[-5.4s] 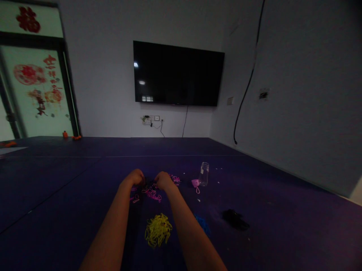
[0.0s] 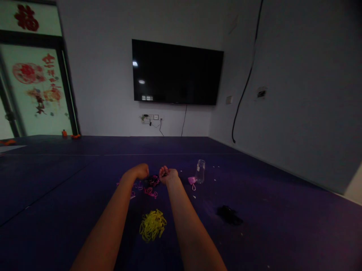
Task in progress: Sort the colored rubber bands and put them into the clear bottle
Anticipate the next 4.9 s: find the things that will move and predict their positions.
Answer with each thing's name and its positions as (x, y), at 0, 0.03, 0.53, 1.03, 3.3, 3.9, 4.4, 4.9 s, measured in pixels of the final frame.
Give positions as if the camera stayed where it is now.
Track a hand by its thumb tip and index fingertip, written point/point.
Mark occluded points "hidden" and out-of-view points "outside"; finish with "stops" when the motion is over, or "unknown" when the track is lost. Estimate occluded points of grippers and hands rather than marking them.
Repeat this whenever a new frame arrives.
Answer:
left hand: (150, 174)/(149, 175) (150, 174)/(149, 175) (152, 169)/(154, 170) (153, 169)/(155, 170) (156, 167)/(159, 168) (155, 179)/(153, 179) unknown
right hand: (168, 171)/(165, 166) (167, 171)/(165, 166) (161, 168)/(159, 165) (156, 168)/(157, 162) (162, 170)/(162, 165) (165, 170)/(164, 165) (165, 170)/(164, 165) (161, 169)/(159, 165)

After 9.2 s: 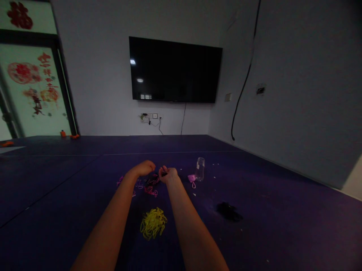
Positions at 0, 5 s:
left hand: (158, 171)/(157, 173) (157, 164)/(161, 165)

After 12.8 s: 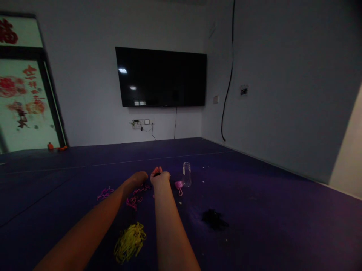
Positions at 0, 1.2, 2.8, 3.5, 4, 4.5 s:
left hand: (150, 183)/(149, 182) (142, 181)/(142, 178) (138, 184)/(142, 183) (147, 173)/(146, 173) (151, 179)/(160, 178) (109, 259)/(125, 253)
right hand: (162, 173)/(161, 168) (163, 171)/(163, 166) (166, 170)/(166, 165) (160, 176)/(159, 171) (158, 163)/(156, 165) (210, 183)/(214, 193)

